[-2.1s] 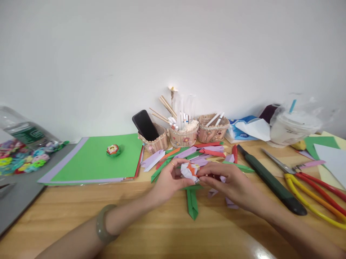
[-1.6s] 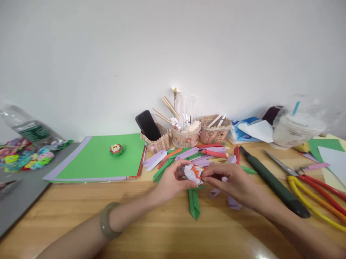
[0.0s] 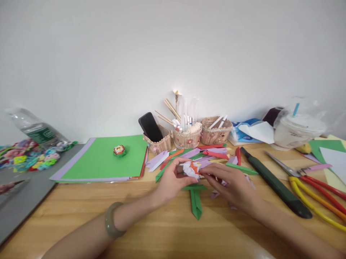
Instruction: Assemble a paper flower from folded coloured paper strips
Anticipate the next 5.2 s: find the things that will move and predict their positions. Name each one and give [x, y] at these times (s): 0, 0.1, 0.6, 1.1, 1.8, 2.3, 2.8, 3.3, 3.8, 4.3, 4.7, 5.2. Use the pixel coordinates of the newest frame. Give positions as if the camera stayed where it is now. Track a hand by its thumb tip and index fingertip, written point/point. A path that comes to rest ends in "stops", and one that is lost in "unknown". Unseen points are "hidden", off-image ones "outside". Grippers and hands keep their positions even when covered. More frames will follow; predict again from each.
lilac and orange paper flower: [192, 170] [191, 170] [194, 172] [194, 172] [194, 173] [194, 174] [196, 175] [195, 175] [197, 178] [196, 174] [193, 171] [193, 172]
left hand: [200, 181]/[190, 163] [200, 181]/[190, 163] [201, 184]/[192, 165] [201, 183]/[192, 165] [202, 185]/[191, 166] [202, 186]/[192, 166] [204, 189]/[194, 166] [203, 186]/[193, 166] [204, 192]/[195, 169] [202, 187]/[193, 166] [200, 183]/[191, 164] [200, 184]/[191, 165]
right hand: [207, 174]/[198, 174] [207, 174]/[198, 174] [202, 176]/[202, 179] [205, 177]/[203, 177] [205, 175]/[203, 183] [204, 178]/[203, 180] [205, 180]/[206, 186] [204, 179]/[203, 186] [203, 183]/[207, 188] [205, 180]/[203, 185] [204, 177]/[201, 178] [202, 178]/[200, 181]

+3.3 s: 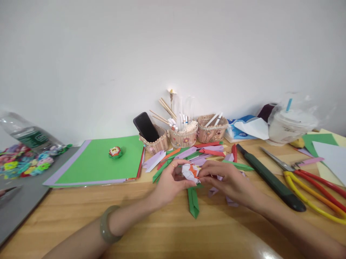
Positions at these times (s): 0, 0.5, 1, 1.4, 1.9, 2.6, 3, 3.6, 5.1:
left hand: [199, 185]/[189, 165] [201, 190]/[191, 167] [198, 186]/[189, 164] [196, 182]/[187, 163] [196, 182]/[187, 164] [194, 179]/[186, 162] [196, 182]/[188, 164] [196, 180]/[187, 163] [190, 177]/[187, 161]
right hand: [200, 177]/[199, 185] [199, 181]/[203, 187] [201, 178]/[199, 183] [201, 176]/[197, 176] [198, 176]/[196, 180] [202, 174]/[197, 176] [203, 176]/[198, 178] [203, 176]/[196, 175] [210, 181]/[199, 176]

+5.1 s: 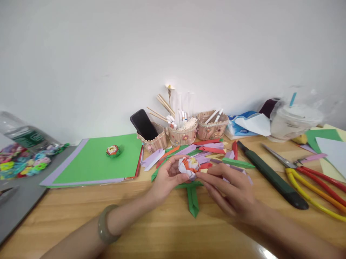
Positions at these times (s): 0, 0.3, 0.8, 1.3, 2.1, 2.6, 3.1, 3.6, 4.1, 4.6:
left hand: [189, 177]/[186, 159] [195, 183]/[189, 159] [191, 177]/[186, 154] [195, 182]/[189, 157] [194, 178]/[187, 157] [195, 181]/[189, 159] [196, 181]/[189, 160] [195, 182]/[188, 161] stops
right hand: [210, 180]/[198, 175] [209, 176]/[202, 173] [198, 173]/[196, 170] [198, 172]/[199, 176] [199, 172]/[198, 174] [200, 173]/[198, 179] [202, 173]/[198, 175] [199, 173]/[197, 179] stops

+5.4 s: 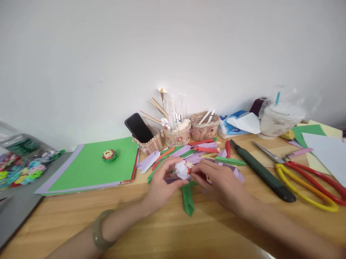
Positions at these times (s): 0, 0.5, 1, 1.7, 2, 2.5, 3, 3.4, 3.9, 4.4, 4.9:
lilac and orange paper flower: [183, 170] [184, 172] [183, 170] [184, 173] [183, 170] [185, 174] [185, 173] [183, 171] [183, 169] [177, 166] [181, 168]
left hand: [188, 182]/[181, 163] [188, 184]/[183, 164] [187, 181]/[182, 163] [188, 183]/[183, 164] [187, 181]/[181, 162] [188, 186]/[185, 166] [188, 185]/[185, 165] [186, 181]/[182, 162] [188, 181]/[180, 161] [183, 176]/[174, 158] [187, 181]/[176, 161]
right hand: [193, 172]/[192, 176] [192, 178]/[191, 181] [193, 175]/[189, 176] [192, 176]/[191, 179] [191, 174]/[189, 177] [191, 177]/[193, 180] [192, 177]/[194, 181] [192, 173]/[189, 176] [191, 173]/[190, 176] [196, 177]/[184, 171] [193, 172]/[189, 171]

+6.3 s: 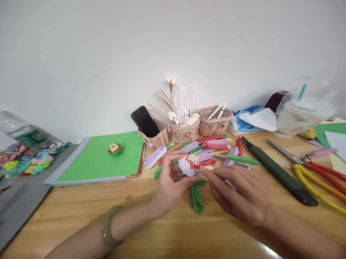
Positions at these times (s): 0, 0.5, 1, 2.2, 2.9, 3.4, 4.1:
left hand: [197, 176]/[183, 159] [197, 180]/[185, 159] [197, 180]/[187, 159] [200, 183]/[193, 152] [199, 180]/[192, 153] [200, 180]/[194, 154] [199, 182]/[195, 155]
right hand: [210, 183]/[200, 173] [211, 180]/[199, 170] [212, 170]/[204, 170] [206, 173]/[204, 173] [207, 171]/[201, 171] [208, 169]/[203, 172] [204, 171]/[201, 174]

